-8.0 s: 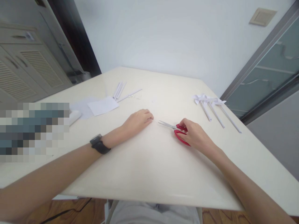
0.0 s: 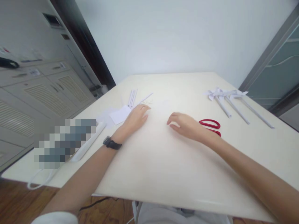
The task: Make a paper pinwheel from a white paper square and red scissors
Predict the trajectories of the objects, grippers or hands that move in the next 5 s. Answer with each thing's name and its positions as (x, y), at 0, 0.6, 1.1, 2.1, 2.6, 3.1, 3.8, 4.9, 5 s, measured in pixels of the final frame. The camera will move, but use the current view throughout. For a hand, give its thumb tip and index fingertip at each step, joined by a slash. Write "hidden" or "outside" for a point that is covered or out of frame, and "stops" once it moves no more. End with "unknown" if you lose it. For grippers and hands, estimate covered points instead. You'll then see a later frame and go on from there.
white paper square: (120, 115) (121, 115) (142, 115) (160, 121) (176, 147) (188, 147) (182, 154) (169, 151) (169, 151)
thin white paper stick: (146, 98) (139, 100) (125, 109) stops
left hand: (148, 115)/(151, 109) (140, 115)/(139, 107) (146, 118)/(146, 111) (154, 115)/(157, 107) (177, 137)/(175, 134) (180, 148)/(179, 144) (176, 136)/(179, 132) (172, 136)/(174, 135) (172, 136)/(174, 135)

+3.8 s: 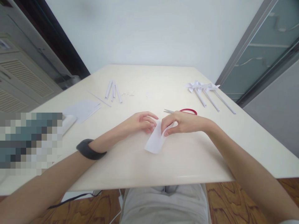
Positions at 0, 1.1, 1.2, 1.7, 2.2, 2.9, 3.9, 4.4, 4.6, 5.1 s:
white paper square: (157, 137) (147, 137) (147, 137) (143, 140) (145, 142) (147, 138) (156, 113) (155, 112) (156, 112) (157, 110)
left hand: (156, 124)/(159, 121) (153, 125)/(155, 124) (152, 125)/(155, 125) (153, 126)/(154, 126) (155, 128)/(160, 124) (156, 131)/(162, 127) (149, 113)/(151, 113) (148, 111)/(150, 112) stops
right hand: (166, 135)/(164, 137) (155, 133)/(161, 139) (155, 132)/(161, 139) (157, 144)/(152, 147) (159, 150)/(148, 149) (160, 140)/(157, 142) (172, 110)/(171, 114) stops

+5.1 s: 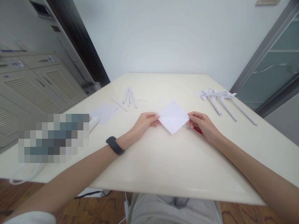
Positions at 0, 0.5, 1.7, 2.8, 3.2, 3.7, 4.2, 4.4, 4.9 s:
white paper square: (173, 117) (173, 117) (174, 117) (174, 117) (174, 117) (166, 127) (168, 136) (170, 137) (170, 134)
left hand: (160, 116)/(162, 118) (160, 116)/(162, 118) (157, 115)/(159, 115) (118, 104)/(107, 95) (154, 108)/(158, 113) (160, 112)/(172, 123) (169, 132)/(175, 133) (170, 135)/(177, 135) (173, 134)/(176, 135)
right hand: (188, 116)/(186, 119) (188, 118)/(186, 119) (189, 116)/(185, 116) (190, 117)/(187, 116) (189, 116)/(186, 116) (183, 123)/(181, 122) (184, 125)/(179, 125) (184, 125)/(179, 126) (184, 121)/(179, 120)

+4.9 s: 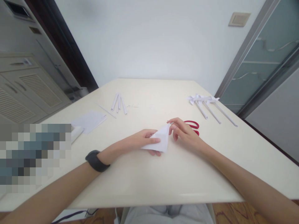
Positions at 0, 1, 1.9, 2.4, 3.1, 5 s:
white paper square: (160, 140) (159, 135) (158, 134) (158, 136) (158, 135) (159, 133)
left hand: (162, 140)/(166, 140) (165, 135)/(166, 135) (163, 135)/(166, 134) stops
right hand: (173, 126)/(168, 125) (165, 144)/(163, 141) (165, 145)/(163, 143) unknown

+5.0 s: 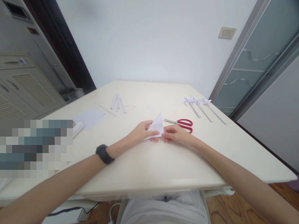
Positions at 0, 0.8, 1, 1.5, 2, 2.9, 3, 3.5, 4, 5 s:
white paper square: (156, 128) (156, 129) (156, 129) (156, 130) (155, 133) (152, 135) (152, 135) (153, 135) stops
left hand: (162, 133)/(161, 129) (156, 127)/(154, 129) (154, 127)/(154, 128) (153, 128)/(152, 129) (156, 129)/(158, 128) (158, 126)/(159, 124) (157, 126)/(158, 125) (157, 124)/(157, 126) (156, 124)/(154, 125) (153, 121)/(154, 121)

